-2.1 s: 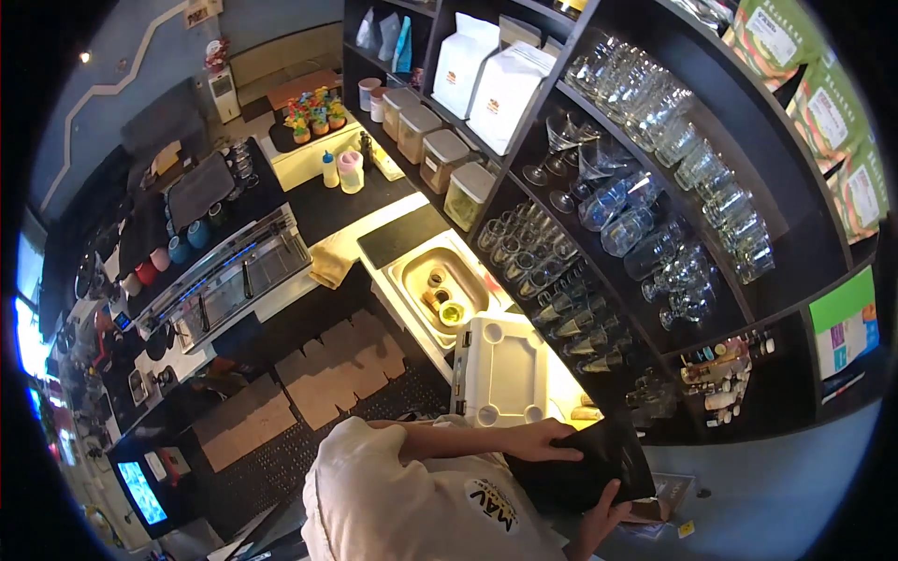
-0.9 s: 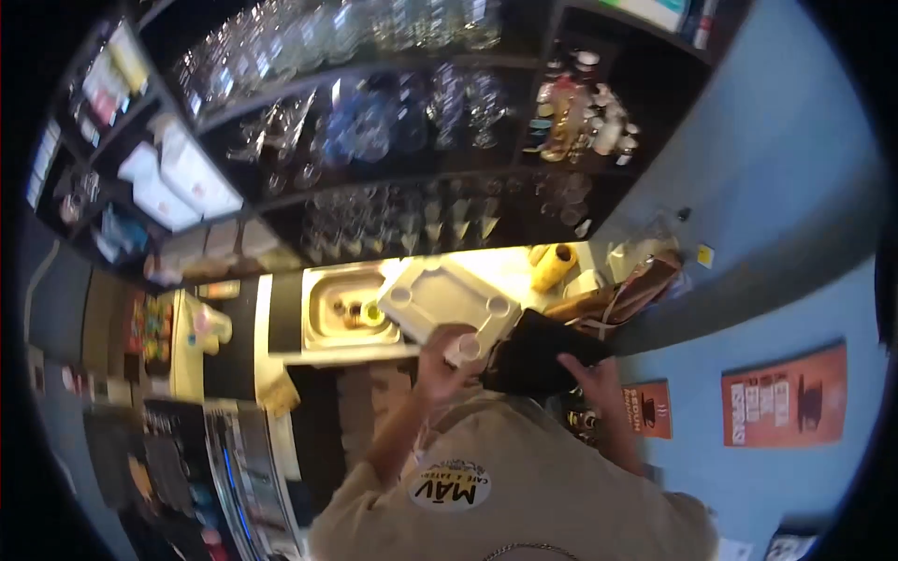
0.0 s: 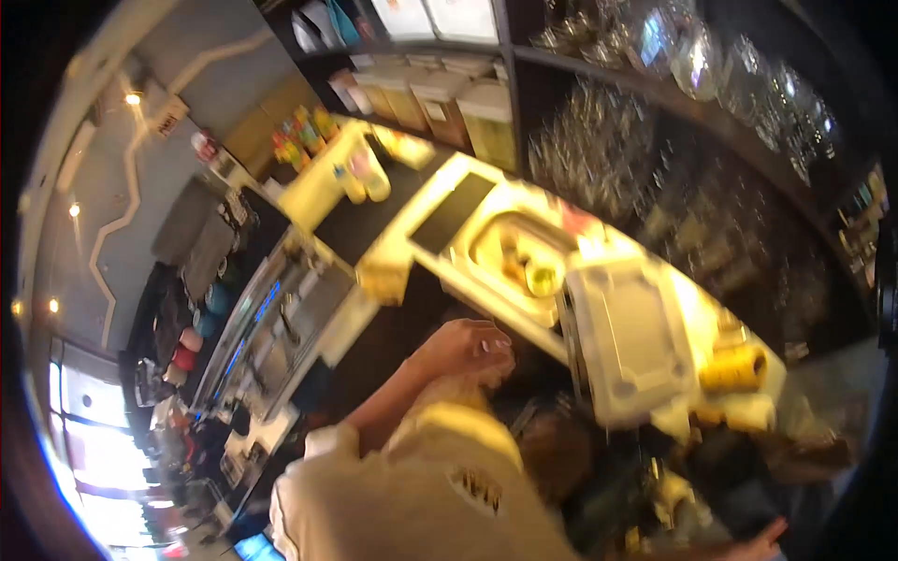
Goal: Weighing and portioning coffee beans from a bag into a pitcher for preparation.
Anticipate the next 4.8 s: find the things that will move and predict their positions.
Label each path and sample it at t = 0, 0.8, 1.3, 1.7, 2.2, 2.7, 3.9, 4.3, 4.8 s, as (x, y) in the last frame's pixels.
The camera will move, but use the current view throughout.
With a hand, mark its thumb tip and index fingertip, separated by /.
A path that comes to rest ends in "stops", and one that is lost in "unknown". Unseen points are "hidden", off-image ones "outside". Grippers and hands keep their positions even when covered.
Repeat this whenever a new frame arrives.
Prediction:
black foil pouch: (744, 484) (565, 353) (440, 320) (409, 317) (409, 303) (433, 308) (454, 286) (447, 264) (463, 247)
left hand: (502, 340)/(503, 327) (434, 319)/(438, 306) (415, 322)/(422, 315) (398, 316)/(389, 324) (396, 302)/(396, 311) (414, 305)/(411, 317) (450, 127)/(439, 116) (362, 99)/(354, 88) (381, 94)/(357, 88)
right hand: (776, 504)/(773, 505) (565, 355)/(597, 347) (450, 333)/(471, 327) (423, 313)/(427, 307) (418, 299)/(425, 297) (437, 299)/(439, 294) (460, 274)/(469, 269) (458, 259)/(464, 256) (474, 241)/(480, 238)

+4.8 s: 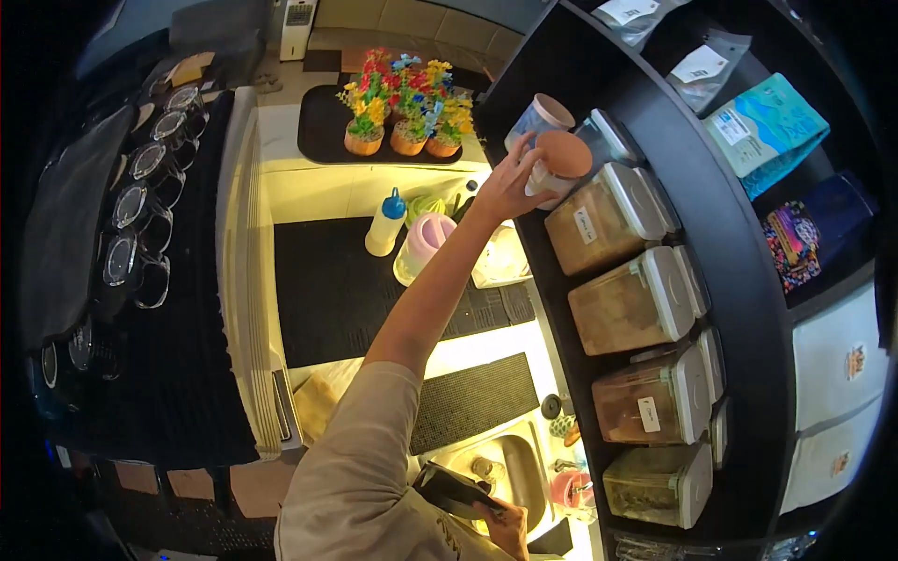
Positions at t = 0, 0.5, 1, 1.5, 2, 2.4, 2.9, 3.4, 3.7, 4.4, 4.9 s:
black foil pouch: (455, 492) (453, 482) (435, 483) (452, 509) (443, 515) hidden hidden hidden outside (221, 550) (124, 539)
left hand: (555, 193)/(546, 147) (564, 186)/(558, 139) (588, 216)/(574, 186) (597, 535)/(621, 522) (432, 517)/(442, 499) (384, 544)/(392, 528) outside outside outside outside unknown
right hand: (476, 506)/(482, 500) (465, 500)/(471, 492) (455, 493)/(459, 482) (482, 501)/(480, 491) (471, 540)/(472, 524) outside/(396, 549) outside/(352, 549) outside/(333, 557) (354, 554)/(346, 552) (206, 550)/(235, 556) unknown

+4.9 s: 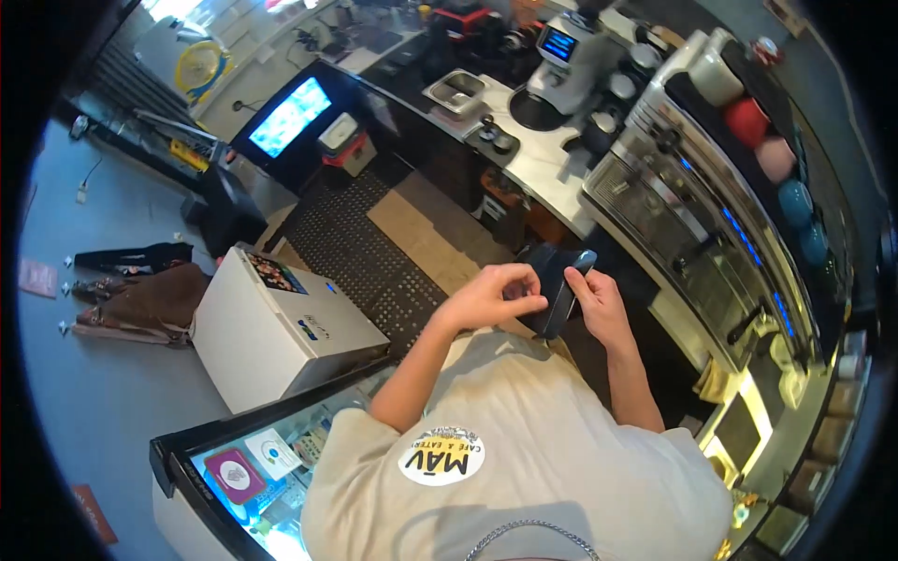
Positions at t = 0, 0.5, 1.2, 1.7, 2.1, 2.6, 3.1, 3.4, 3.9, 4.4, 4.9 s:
black foil pouch: (550, 290) (424, 176) (354, 37) (359, 21) (345, 28) (353, 42) (353, 30) (346, 22) stops
black foil pouch: hidden (441, 59) (441, 59) (441, 59) (441, 59) (441, 59) (441, 60) (440, 61) (430, 54) (387, 6) (377, 25)
left hand: (545, 305)/(533, 299) (444, 221)/(426, 228) (371, 74)/(372, 85) (367, 50)/(371, 59) (351, 46)/(356, 52) (349, 48)/(355, 53) (350, 41)/(342, 52) stops
right hand: (570, 269)/(579, 295) (434, 183)/(452, 205) (362, 62)/(372, 78) (368, 36)/(369, 50) (412, 13)/(422, 13) (457, 53)/(489, 52) (458, 62)/(472, 64) (458, 60)/(471, 63) (448, 50)/(458, 55) outside (377, 16)/(387, 14)

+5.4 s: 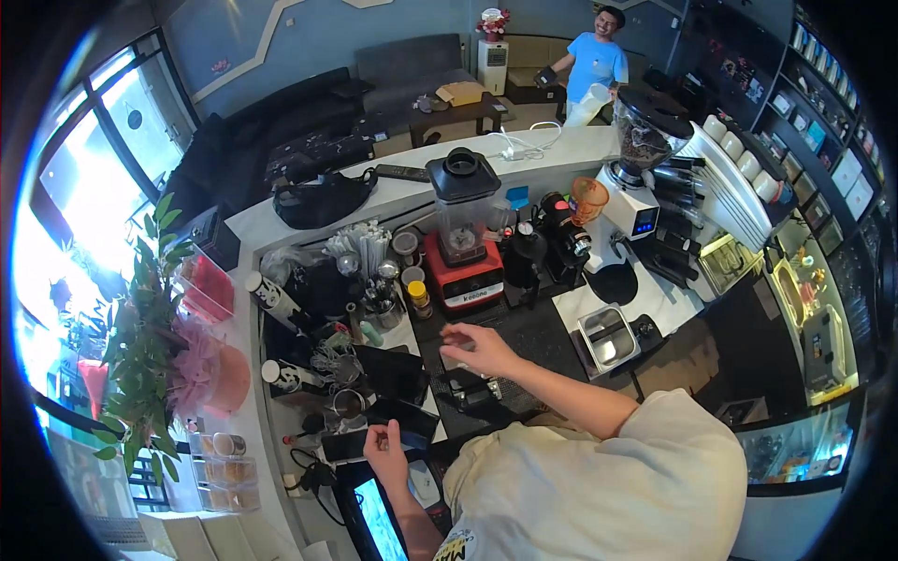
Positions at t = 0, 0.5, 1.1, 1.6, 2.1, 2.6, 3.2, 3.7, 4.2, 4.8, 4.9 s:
translucent plastic measuring pitcher: hidden hidden (548, 50) (537, 78) (547, 292) (528, 316) (478, 400) (447, 446) (425, 449) (477, 450) (480, 448)
black digital scale with green display: hidden hidden hidden hidden hidden hidden (383, 240) (380, 248) (496, 305) (523, 362) (523, 362)
left hand: (391, 420)/(393, 435) (384, 418)/(386, 435) (371, 430)/(377, 447) (369, 433)/(378, 449) (425, 419)/(408, 423) (479, 431)/(443, 413) (503, 393)/(430, 340) (482, 488)/(392, 470) (433, 460)/(358, 442) (466, 465)/(410, 454) (470, 464)/(415, 452)
right hand: (445, 351)/(446, 332) (490, 318)/(490, 303) (555, 89)/(585, 66) (532, 80)/(575, 63) (587, 323)/(576, 277) (540, 362)/(549, 357) (542, 399)/(524, 361) (408, 229)/(398, 240) (527, 272)/(522, 274) (489, 355)/(484, 344) (489, 354)/(484, 343)

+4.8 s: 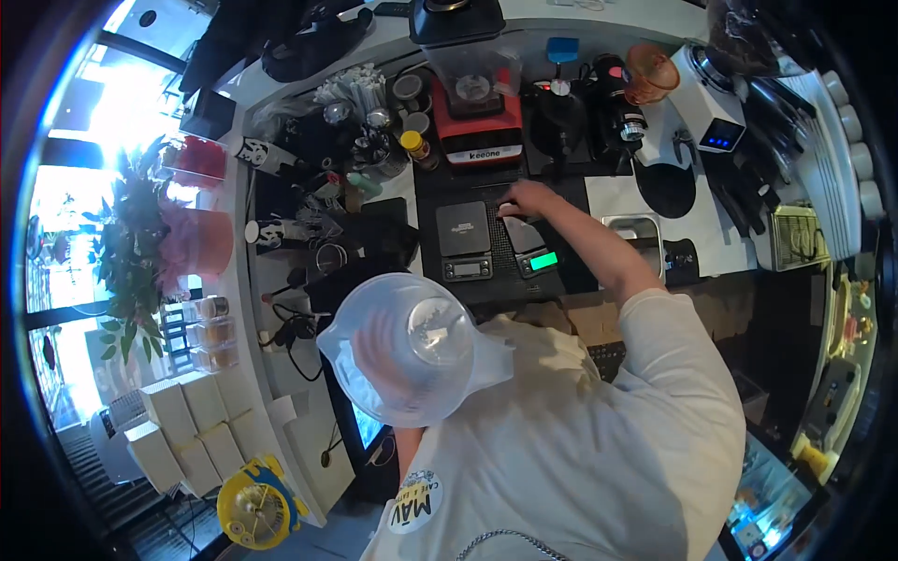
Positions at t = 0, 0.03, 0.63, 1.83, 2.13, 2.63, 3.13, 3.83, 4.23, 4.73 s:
black foil pouch: (341, 285) (341, 285) (341, 285) (341, 285) (341, 285) (341, 285) (341, 285) (362, 304) (362, 295) (344, 299)
black foil pouch: (376, 240) (376, 240) (376, 240) (376, 240) (376, 240) (376, 240) (376, 240) (376, 240) (376, 240) (369, 223)
translucent plastic measuring pitcher: (408, 348) (413, 346) (472, 290) (539, 206) stops
black digital scale with green display: (528, 241) (527, 241) (539, 229) (545, 258) (536, 250) (534, 242) stops
left hand: (405, 355)/(355, 329) (410, 355)/(360, 328) (477, 316)/(445, 279) (547, 246)/(534, 214) (522, 273)/(489, 233) (501, 289)/(486, 258) (422, 326)/(410, 326) (362, 293)/(370, 303) (366, 287)/(370, 301) (345, 293)/(339, 307)
right hand: (497, 220)/(498, 205) (498, 219)/(498, 204) (533, 206)/(545, 178) (541, 274)/(563, 254) (545, 281)/(563, 253) (546, 283)/(559, 250) (404, 257)/(410, 242) (390, 330)/(376, 303) (370, 257)/(372, 240) (379, 212)/(389, 189)

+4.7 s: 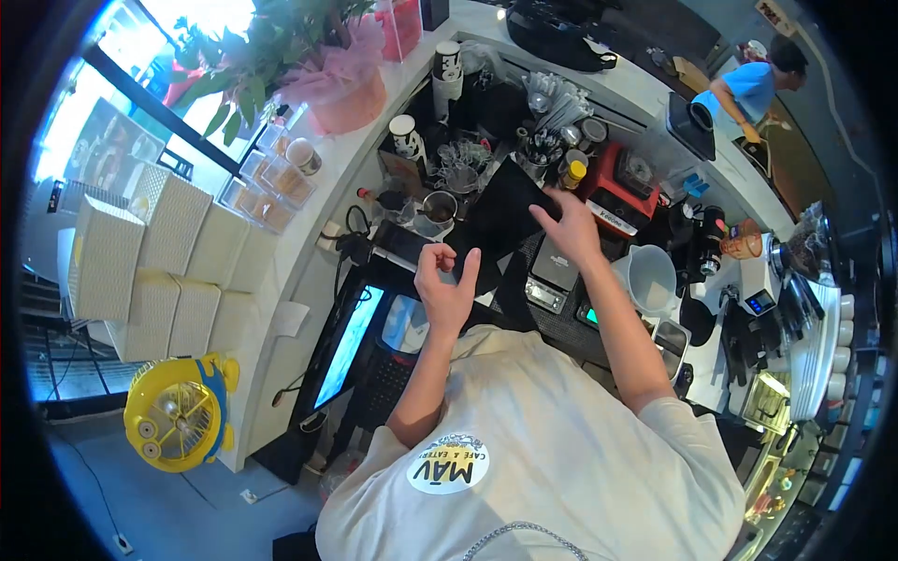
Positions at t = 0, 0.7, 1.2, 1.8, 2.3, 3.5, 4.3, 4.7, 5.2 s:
black foil pouch: (508, 208) (541, 316) (538, 309) (537, 304) (554, 316) (583, 340) (598, 331) (604, 350) (669, 355)
left hand: (474, 250)/(454, 258) (551, 313)/(551, 320) (548, 322)/(543, 334) (523, 303)/(510, 316) (552, 293)/(539, 286) (553, 380)/(571, 332) (588, 397)/(667, 320) (598, 394)/(664, 342) (667, 382)/(690, 326)
right hand: (537, 206)/(550, 195) (570, 340)/(570, 317) (552, 338)/(558, 314) (577, 323)/(580, 330) (592, 321)/(589, 331) (634, 384)/(637, 375) (616, 385)/(615, 374) (628, 400)/(636, 397) (721, 418)/(723, 389)

